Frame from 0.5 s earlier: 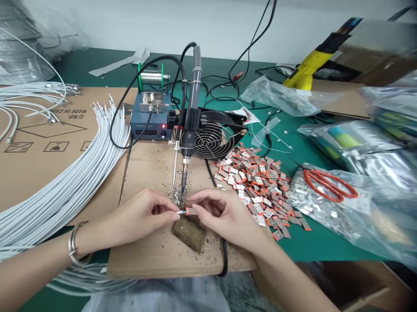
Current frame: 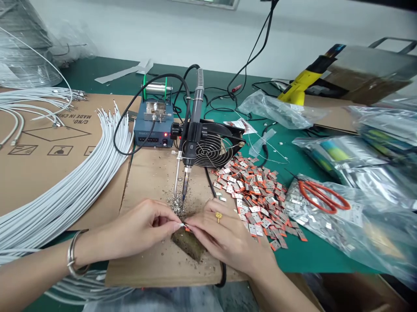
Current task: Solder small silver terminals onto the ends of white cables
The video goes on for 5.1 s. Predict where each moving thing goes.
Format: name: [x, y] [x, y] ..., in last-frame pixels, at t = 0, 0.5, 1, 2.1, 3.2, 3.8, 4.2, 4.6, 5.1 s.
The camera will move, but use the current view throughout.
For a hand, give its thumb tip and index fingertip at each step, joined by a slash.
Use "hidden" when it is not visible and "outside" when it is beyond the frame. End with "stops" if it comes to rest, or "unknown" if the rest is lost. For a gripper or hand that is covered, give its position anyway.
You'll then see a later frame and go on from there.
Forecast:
white cable: [180, 225] [177, 215] [175, 209] [176, 214] hidden hidden hidden hidden hidden
silver and orange terminal: [188, 229] [188, 213] [187, 208] [186, 214] hidden hidden hidden hidden hidden
white cable: hidden hidden hidden hidden [75, 200] hidden outside outside outside
left hand: [181, 224]/[183, 235] [177, 214]/[179, 223] [174, 208]/[174, 217] [176, 215]/[174, 227] [80, 209]/[71, 215] unknown
right hand: [192, 224]/[183, 225] [187, 216]/[184, 212] [185, 211]/[184, 205] [188, 217]/[184, 213] unknown

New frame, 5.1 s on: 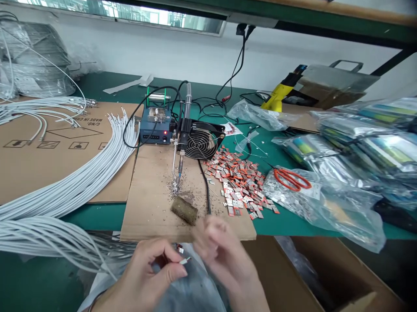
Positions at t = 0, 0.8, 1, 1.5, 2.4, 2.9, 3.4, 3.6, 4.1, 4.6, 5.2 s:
white cable: [182, 262] [161, 283] [162, 284] [177, 252] [158, 262] [177, 259] [179, 260] [181, 263] [178, 249] [183, 246] [183, 240]
left hand: [185, 264]/[176, 273] [179, 256]/[174, 277] [180, 258]/[173, 279] [186, 256]/[177, 258] [175, 238]/[172, 254] [183, 248]/[176, 272] [183, 250]/[174, 272] [187, 254]/[176, 276] [181, 243]/[179, 257] [185, 245]/[184, 259] [184, 238]/[181, 253]
right hand: [206, 233]/[211, 248] [179, 259]/[174, 259] [179, 261]/[178, 266] [179, 247]/[186, 257] [184, 250]/[175, 237] [178, 259]/[183, 266] [181, 257]/[178, 257] [186, 260]/[187, 269] [205, 223]/[205, 231] [185, 239]/[188, 247] [196, 231]/[198, 232]

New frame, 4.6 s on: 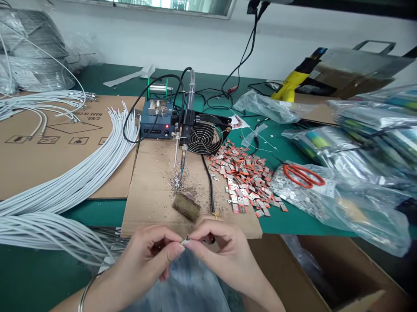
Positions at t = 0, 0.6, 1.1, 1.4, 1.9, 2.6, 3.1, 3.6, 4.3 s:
white cable: [183, 244] [183, 238] [171, 266] [168, 269] [163, 270] [157, 271] [117, 250] [123, 243] [136, 228]
left hand: [185, 244]/[185, 257] [184, 237]/[182, 251] [190, 237]/[179, 250] [190, 243]/[180, 254] [185, 241]/[177, 252] [183, 239]/[176, 250] [144, 219]/[135, 226] [151, 212]/[143, 219] [163, 197]/[159, 204]
right hand: [185, 238]/[188, 246] [197, 229]/[199, 231] [186, 233]/[189, 241] [187, 235]/[195, 248] [184, 236]/[188, 250] [180, 239]/[179, 238] [232, 180]/[227, 177] [212, 169]/[213, 168] [212, 170]/[211, 172]

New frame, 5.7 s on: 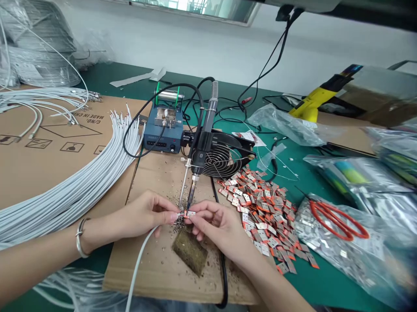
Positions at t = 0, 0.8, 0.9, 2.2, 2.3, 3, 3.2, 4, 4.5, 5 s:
white cable: [141, 251] [148, 255] [148, 254] [148, 252] [148, 252] [146, 255] [146, 255] [143, 258] stops
left hand: [183, 219]/[185, 225] [183, 217]/[185, 220] [184, 217]/[185, 220] [185, 218]/[185, 221] [185, 218]/[184, 222] [183, 216]/[182, 219] [183, 218]/[182, 222] [180, 219]/[177, 217] stops

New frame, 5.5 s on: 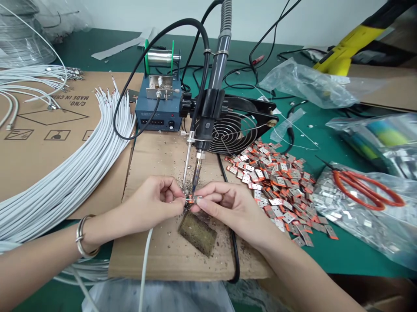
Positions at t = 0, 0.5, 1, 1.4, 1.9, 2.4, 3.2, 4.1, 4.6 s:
white cable: [146, 251] [145, 251] [145, 252] [146, 251] [145, 255] [143, 253] [146, 254] [145, 253] [147, 272]
silver and orange terminal: [195, 199] [197, 201] [197, 200] [196, 200] [196, 203] [195, 203] [198, 201] [198, 202] [202, 222]
left hand: [186, 206]/[180, 204] [187, 206]/[181, 205] [187, 206]/[182, 205] [186, 205]/[180, 204] [187, 208]/[182, 209] [187, 206]/[183, 209] [187, 205]/[184, 208] [190, 206]/[184, 208] [197, 231]/[190, 230]
right hand: [194, 202]/[194, 199] [196, 203]/[195, 200] [195, 203]/[194, 200] [194, 206]/[194, 199] [194, 207]/[193, 201] [194, 206]/[193, 201] [195, 204]/[195, 200] [197, 206]/[197, 202] [204, 228]/[202, 223]

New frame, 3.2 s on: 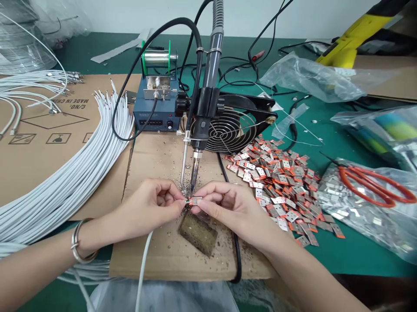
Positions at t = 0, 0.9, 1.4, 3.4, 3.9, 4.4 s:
white cable: [145, 254] [144, 253] [146, 273] hidden hidden hidden
silver and orange terminal: [196, 201] [196, 202] [200, 221] hidden hidden hidden
white cable: hidden hidden hidden [44, 199] hidden outside
left hand: [186, 205]/[183, 208] [188, 206]/[183, 208] [195, 231]/[189, 230] [51, 198]/[61, 201] unknown
right hand: [193, 204]/[193, 200] [195, 206]/[196, 202] [202, 228]/[201, 223] unknown

